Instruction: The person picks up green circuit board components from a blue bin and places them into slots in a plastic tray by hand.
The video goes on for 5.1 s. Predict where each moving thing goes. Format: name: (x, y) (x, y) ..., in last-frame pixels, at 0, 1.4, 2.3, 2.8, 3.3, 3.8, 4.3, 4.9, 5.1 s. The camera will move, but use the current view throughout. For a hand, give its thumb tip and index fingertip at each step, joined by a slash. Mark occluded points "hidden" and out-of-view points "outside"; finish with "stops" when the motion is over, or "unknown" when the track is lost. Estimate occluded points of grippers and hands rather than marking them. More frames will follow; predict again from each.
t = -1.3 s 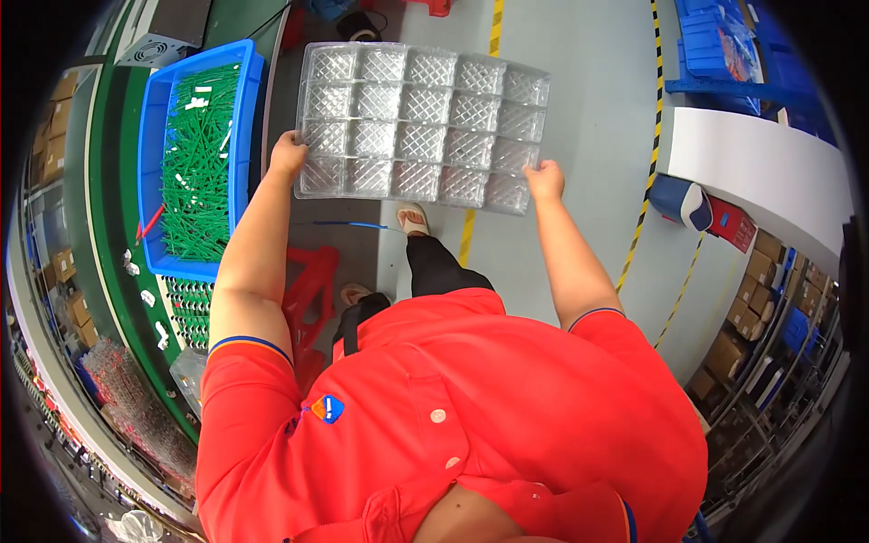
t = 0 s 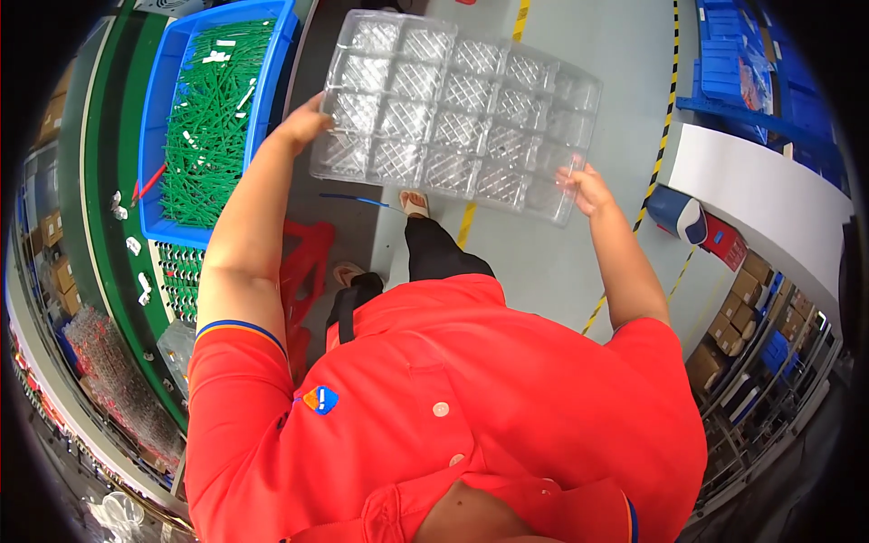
clear plastic compartment tray: (459, 115) (247, 346) (233, 380) stops
small green circuit board: hidden hidden hidden hidden hidden (202, 447) (252, 438) (233, 434) (212, 431)
small green circuit board: hidden hidden hidden hidden hidden (203, 435) (249, 432) (240, 439) (240, 438)
left hand: (330, 121)/(336, 98) (256, 438)/(248, 432) (246, 442)/(236, 447) (115, 477)/(112, 480) (119, 485)/(119, 484) (200, 447)/(197, 441) (250, 437)/(248, 430) (228, 443)/(229, 431) (213, 433)/(206, 430)
right hand: (569, 176)/(567, 160) (280, 260)/(275, 236) (232, 326)/(228, 312) (224, 293)/(222, 281) (244, 281)/(241, 270) (199, 411)/(193, 398) (249, 436)/(250, 420) (234, 442)/(238, 433) (236, 442)/(238, 431)

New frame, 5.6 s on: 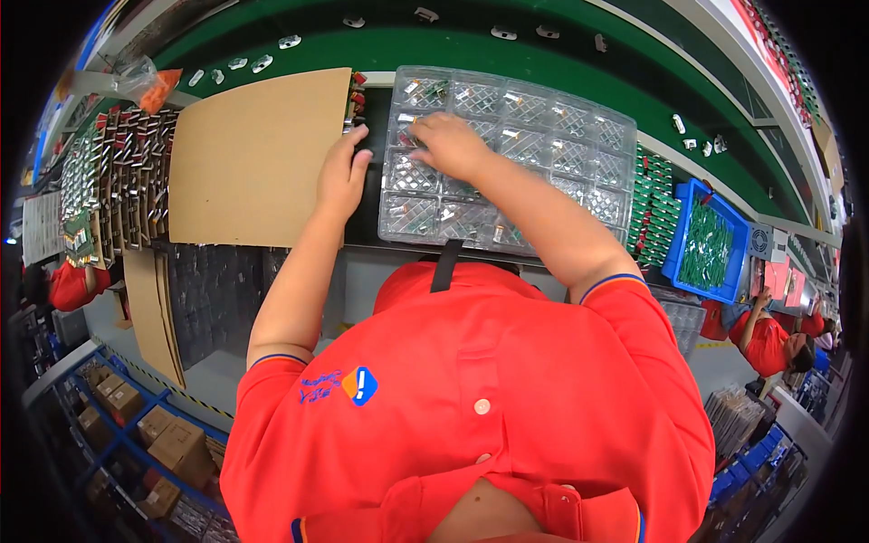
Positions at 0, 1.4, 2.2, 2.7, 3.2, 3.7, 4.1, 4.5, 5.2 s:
green circuit board panel: (661, 214) (676, 224) (560, 229) (517, 247) (506, 247) (537, 223) (548, 224) (551, 225) (555, 242)
small green circuit board: hidden hidden hidden (512, 186) (450, 188) (421, 176) (417, 170) stops
small green circuit board: hidden hidden hidden hidden hidden (401, 203) (410, 201) (418, 215) (414, 216)
left hand: (367, 152)/(364, 132) (545, 220)/(549, 193) (446, 177)/(441, 152) (502, 212)/(513, 179) (441, 192)/(457, 170) (401, 189)/(412, 181) (415, 207)/(418, 187) (411, 232)/(422, 203) (514, 216)/(533, 204)
right hand: (415, 156)/(413, 129) (682, 217)/(680, 214) (598, 204)/(591, 203) (536, 190)/(532, 204) (523, 183)/(523, 196) (569, 166)/(565, 178) (582, 166)/(578, 183) (588, 168)/(581, 181) (597, 179)/(585, 188)

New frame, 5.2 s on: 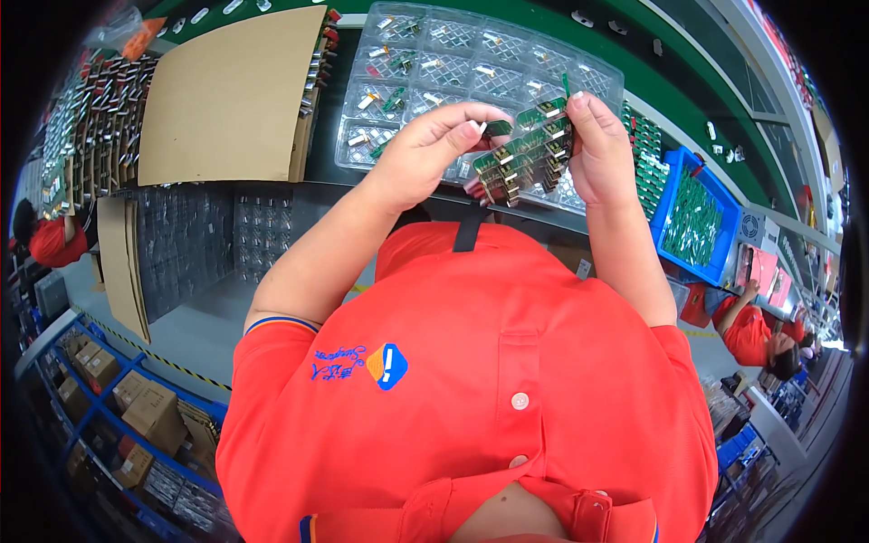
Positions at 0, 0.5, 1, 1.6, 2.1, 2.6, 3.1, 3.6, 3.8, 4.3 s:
green circuit board panel: (524, 153) (541, 159) (539, 159) (542, 137) (529, 124) (529, 122) (545, 108) (576, 131) (581, 129) (580, 145)
left hand: (478, 123)/(502, 118) (485, 133)/(494, 121) (507, 129)/(528, 129) (523, 118)/(528, 123) (468, 75)/(477, 63) (490, 68)/(506, 81) (525, 97)/(534, 109) (547, 103)/(549, 111) (563, 127)/(564, 137) (512, 102)/(522, 90)
right hand: (576, 99)/(563, 108) (596, 115)/(582, 118) (590, 112)/(577, 116) (591, 102)/(572, 102) (571, 123)/(548, 118) (572, 113)/(548, 107) (585, 109)/(562, 101) (614, 138)/(597, 126) (613, 137)/(596, 126) (615, 148)/(597, 135)

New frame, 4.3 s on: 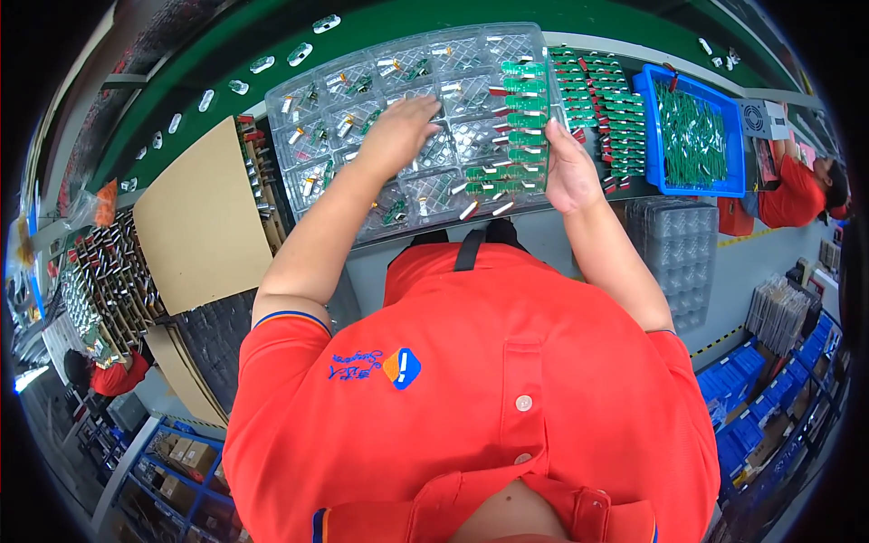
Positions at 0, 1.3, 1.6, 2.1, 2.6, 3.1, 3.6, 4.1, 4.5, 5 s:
green circuit board panel: (516, 136) (515, 143) (522, 155) (538, 195) (559, 182) (561, 172) (557, 164) (559, 157) (557, 150) (568, 143)
left hand: (434, 121)/(439, 103) (487, 196)/(497, 197) (468, 208)/(468, 189) (500, 143)/(519, 149) (527, 170)/(529, 155) (529, 150)/(524, 127) (494, 100)/(491, 82) (518, 104)/(532, 110) (545, 125)/(548, 120) (556, 102)/(567, 109)
right hand: (554, 121)/(530, 115) (541, 130)/(522, 126) (548, 146)/(527, 141) (542, 172)/(523, 172) (565, 161)/(554, 158) (570, 145)/(560, 147) (569, 130)/(562, 131) (561, 119)/(558, 121) (574, 124)/(572, 125) (583, 137)/(575, 136)

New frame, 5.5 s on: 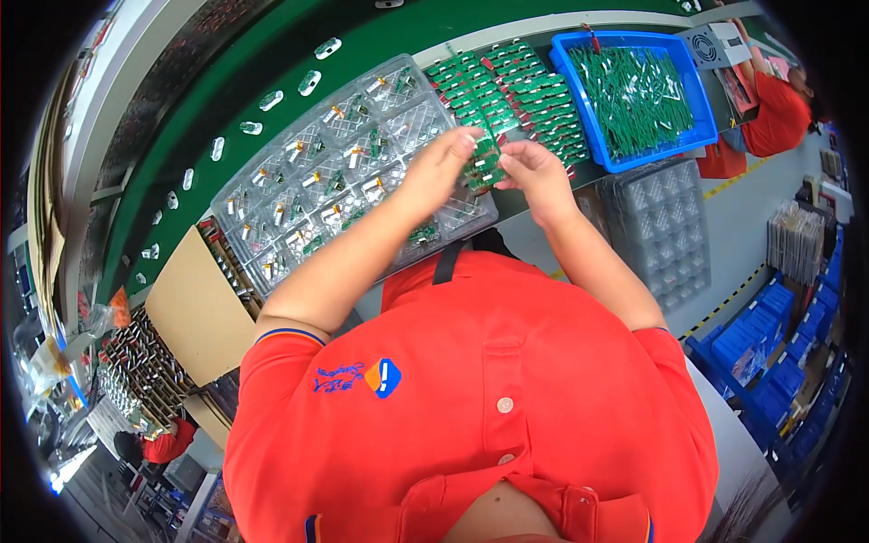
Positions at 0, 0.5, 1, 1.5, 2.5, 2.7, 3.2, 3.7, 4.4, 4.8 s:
clear plastic compartment tray: (660, 236) (660, 236) (660, 236) (660, 236) (660, 236) (660, 236) (660, 236) (691, 251) (676, 244) (681, 247)
green circuit board panel: (483, 160) (482, 175) (498, 183) (498, 183) hidden hidden hidden hidden hidden hidden
left hand: (466, 139)/(476, 136) (446, 135)/(444, 116) (460, 164)/(469, 157) (489, 192)/(505, 199) (472, 239)/(475, 202) (497, 234)/(504, 219) (618, 239)/(626, 225) (615, 176)/(610, 164) (618, 163)/(610, 157) (624, 170)/(618, 167)
right hand: (502, 157)/(498, 151) (502, 164)/(498, 160) (508, 171)/(500, 169) (505, 174)/(500, 170) (645, 198)/(658, 193) (637, 275)/(634, 281) (638, 323)/(635, 328) (660, 297)/(659, 302) (651, 300)/(653, 305) (649, 305)/(651, 305)

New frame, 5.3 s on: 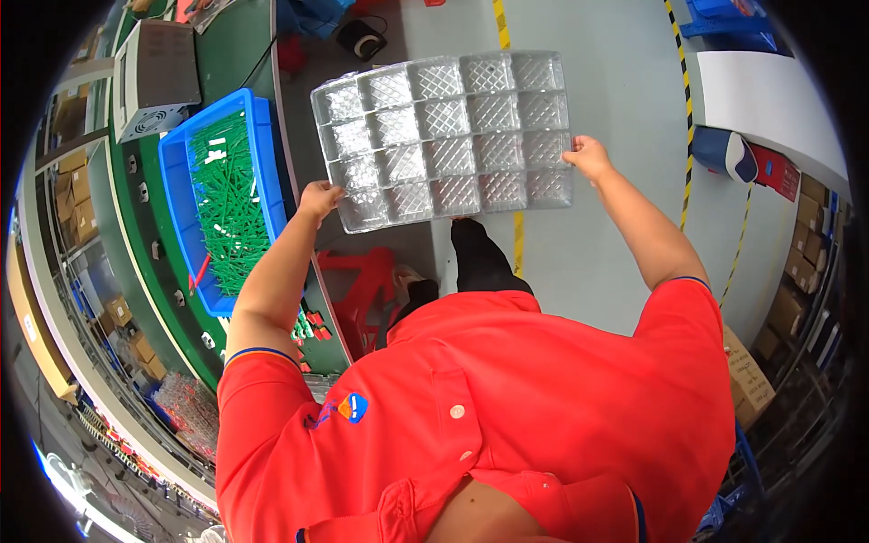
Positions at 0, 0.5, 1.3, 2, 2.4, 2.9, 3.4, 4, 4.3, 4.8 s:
clear plastic compartment tray: (444, 138) (448, 142) (272, 316) (315, 421) stops
small green circuit board: hidden hidden hidden hidden hidden (234, 535) (213, 508) (281, 489) (334, 465) (322, 494)
small green circuit board: hidden hidden hidden hidden hidden (218, 522) (218, 522) (268, 470) (324, 441) (329, 468)
left hand: (341, 191)/(340, 196) (337, 196)/(338, 170) (273, 398)/(258, 392) (341, 470)/(339, 461) (344, 469)/(340, 463) (257, 523)/(249, 525) (211, 507)/(209, 509) (279, 477)/(273, 474) (335, 453)/(330, 446) (319, 487)/(315, 474)
right hand: (563, 156)/(565, 147) (575, 157)/(563, 139) (339, 233)/(327, 191) (267, 384)/(266, 367) (280, 375)/(276, 364) (272, 381)/(262, 367) (300, 371)/(298, 358) (274, 448)/(280, 434) (306, 448)/(313, 441) (320, 477)/(329, 472)

